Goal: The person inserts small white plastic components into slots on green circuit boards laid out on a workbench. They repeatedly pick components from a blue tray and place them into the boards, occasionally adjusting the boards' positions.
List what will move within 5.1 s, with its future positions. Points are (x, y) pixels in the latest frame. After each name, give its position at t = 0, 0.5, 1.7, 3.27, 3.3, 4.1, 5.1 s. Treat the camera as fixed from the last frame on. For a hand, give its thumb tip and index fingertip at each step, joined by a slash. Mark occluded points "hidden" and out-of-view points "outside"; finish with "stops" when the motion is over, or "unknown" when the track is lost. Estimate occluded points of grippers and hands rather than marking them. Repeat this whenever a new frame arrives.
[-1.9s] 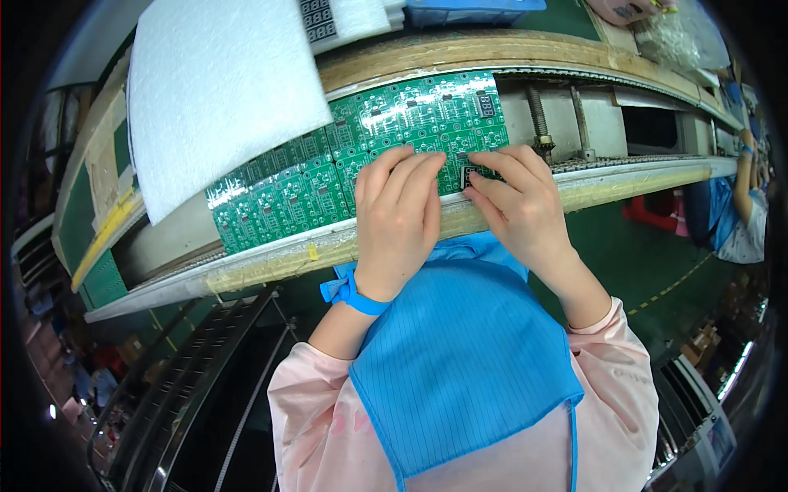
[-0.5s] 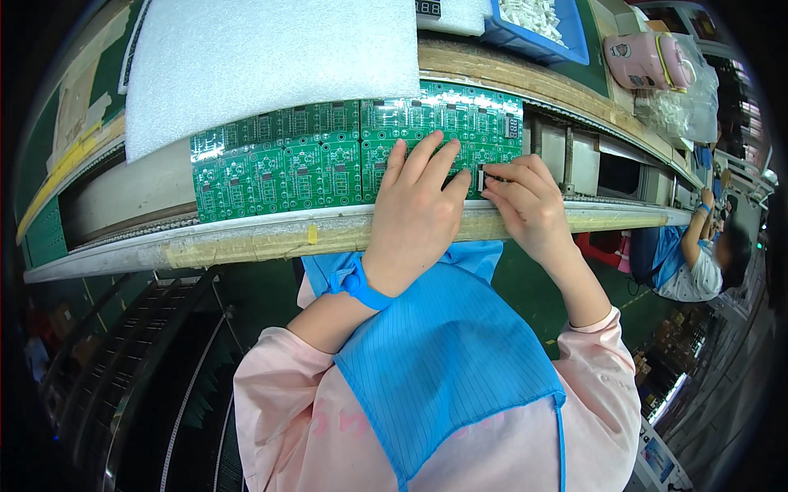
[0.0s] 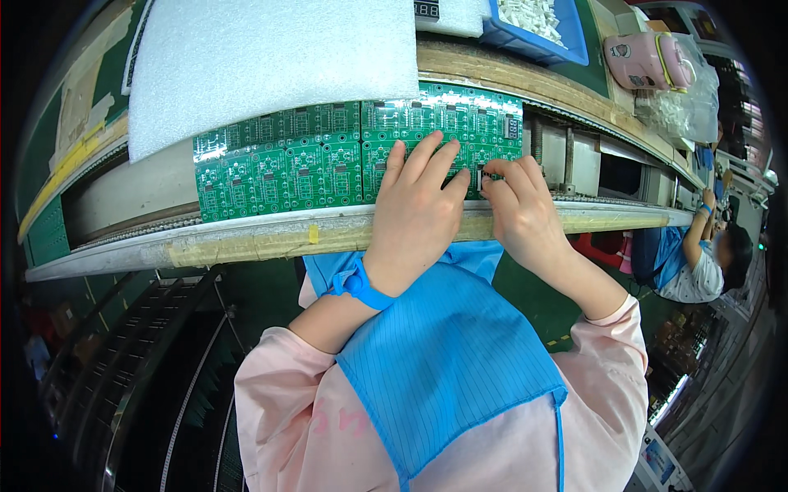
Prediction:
white foam sheet: (271, 61) (271, 61) outside (452, 238) (452, 234) (552, 248) hidden
black digit display module: (483, 180) (484, 181) (466, 181) stops
right hand: (494, 201)/(490, 183) (496, 194)/(498, 185) outside (467, 260)/(471, 268) (469, 260)/(471, 267) (665, 223)/(677, 229) (540, 12)/(540, 7)

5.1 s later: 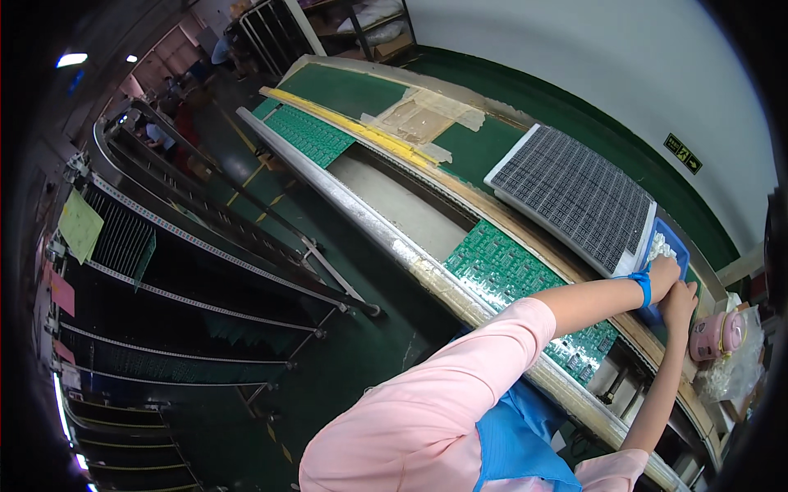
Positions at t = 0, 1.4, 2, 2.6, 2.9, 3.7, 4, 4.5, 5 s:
small white connector: hidden (616, 349) (614, 347) (617, 348) (619, 348) (609, 341) (605, 336) (603, 338) hidden
left hand: (667, 282)/(666, 281) (577, 327)/(586, 321) (575, 330)/(581, 325) (574, 332)/(579, 329) (576, 332)/(582, 326) (659, 275)/(658, 275) (661, 273)/(660, 275) (660, 275)/(658, 276) (650, 270)/(650, 271)
right hand: (669, 291)/(671, 287) (617, 350)/(617, 342) (613, 349)/(615, 340) (617, 339)/(614, 336) (616, 348)/(615, 337) (609, 345)/(611, 334) (607, 340)/(608, 328) (606, 342)/(606, 331) (593, 344)/(595, 332)

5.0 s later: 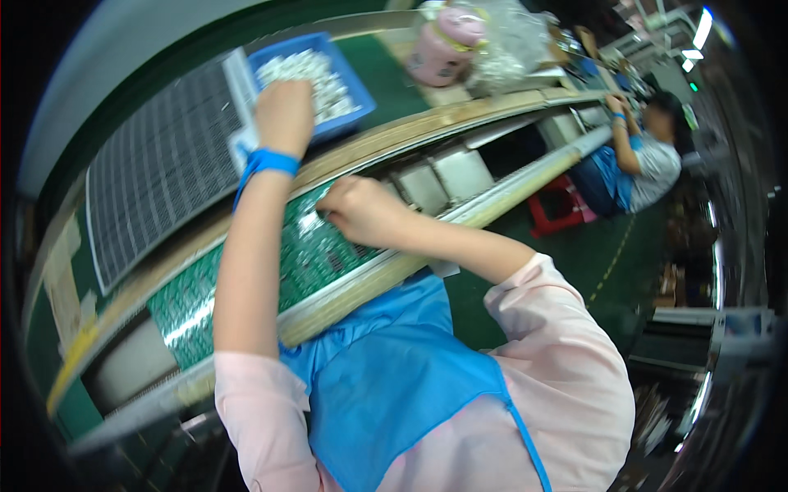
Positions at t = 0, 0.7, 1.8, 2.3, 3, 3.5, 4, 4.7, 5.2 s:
small white connector: hidden hidden hidden hidden hidden hidden (337, 160) (367, 243) (367, 240)
left hand: (303, 97)/(306, 97) (298, 170)/(297, 152) (313, 279)/(312, 270) (320, 283)/(317, 274) (321, 283)/(319, 277) (322, 282)/(321, 277) (322, 283)/(321, 277) (323, 261)/(324, 245) (347, 69)/(343, 71)
right hand: (337, 216)/(324, 208) (331, 180)/(330, 174) (318, 89)/(308, 86) (318, 89)/(305, 82) (315, 80)/(310, 77) (316, 79)/(309, 78) (338, 167)/(323, 152) (371, 249)/(354, 235) (370, 244)/(355, 236)

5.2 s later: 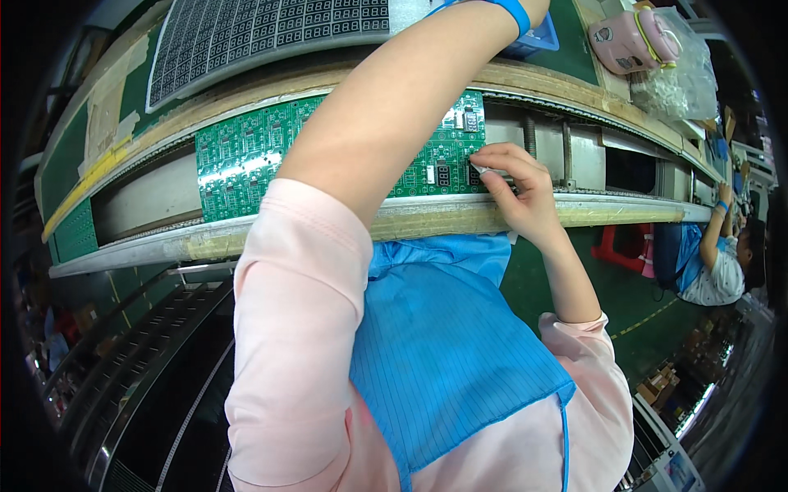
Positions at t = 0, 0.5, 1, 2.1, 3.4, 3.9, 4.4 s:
green circuit board: (246, 160) (246, 160) (246, 160) (246, 160) (246, 160) (246, 160) (290, 149)
small white connector: (480, 169) (483, 159) (474, 163) hidden (522, 175) (522, 175) hidden
left hand: outside outside outside (341, 153)/(348, 140) (403, 134)/(408, 110) (411, 126)/(418, 116) (405, 137)/(397, 98)
right hand: (483, 174)/(473, 158) (487, 167)/(478, 155) (480, 167)/(469, 156) (480, 182)/(470, 150) outside outside (458, 115)/(451, 104)

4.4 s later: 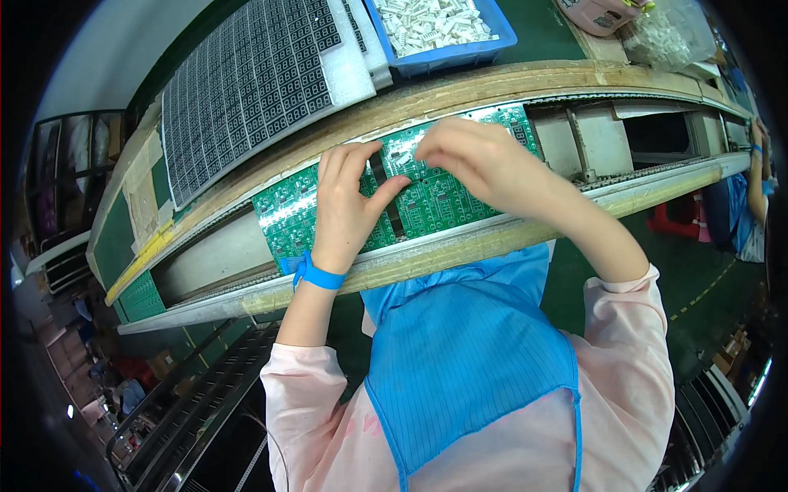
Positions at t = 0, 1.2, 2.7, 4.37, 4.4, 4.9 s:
small white connector: (401, 159) (406, 154) (421, 155) (414, 159) stops
small white connector: hidden (469, 141) (456, 147) (447, 151) stops
left hand: (401, 180)/(380, 147) (410, 161)/(404, 154) (418, 170)/(419, 157) (411, 171)/(410, 163) stops
right hand: (431, 154)/(421, 145) (477, 143)/(467, 129) (467, 153)/(468, 132) (432, 38)/(435, 27) (432, 38)/(435, 26) (430, 23)/(427, 11)

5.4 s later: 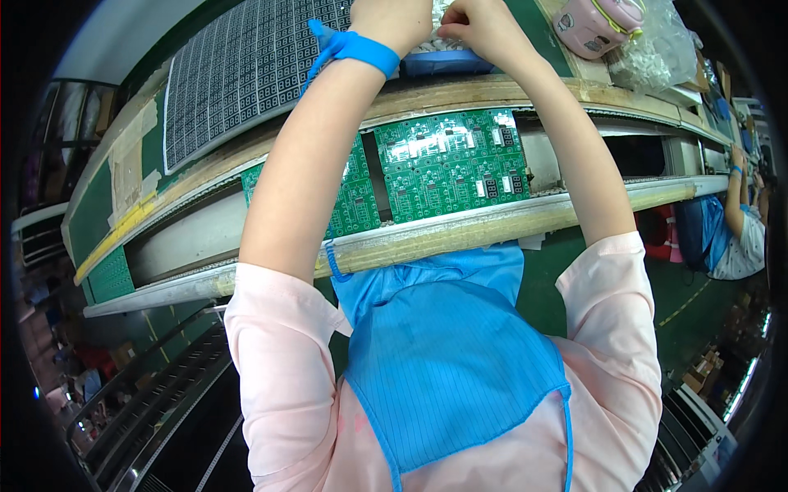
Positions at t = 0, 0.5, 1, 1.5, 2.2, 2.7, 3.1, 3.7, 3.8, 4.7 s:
small white connector: hidden (469, 103) (462, 195) (461, 192) (453, 193) stops
small white connector: hidden hidden hidden hidden (407, 196) (411, 197) (424, 210) (421, 203) stops
left hand: (417, 12)/(409, 15) (424, 18)/(422, 18) (432, 15)/(434, 15) (436, 125)/(446, 106) (416, 204)/(413, 188) (417, 201)/(416, 182) (416, 207)/(419, 194) (418, 214)/(417, 202) (415, 212)/(415, 201) (404, 219)/(407, 144)
right hand: (449, 34)/(451, 28) (475, 100)/(473, 94) (471, 207)/(465, 185) (470, 206)/(468, 186) (469, 204)/(455, 176) (451, 17)/(453, 15) (423, 20)/(430, 21) (444, 3)/outside (443, 4)/(429, 2) outside

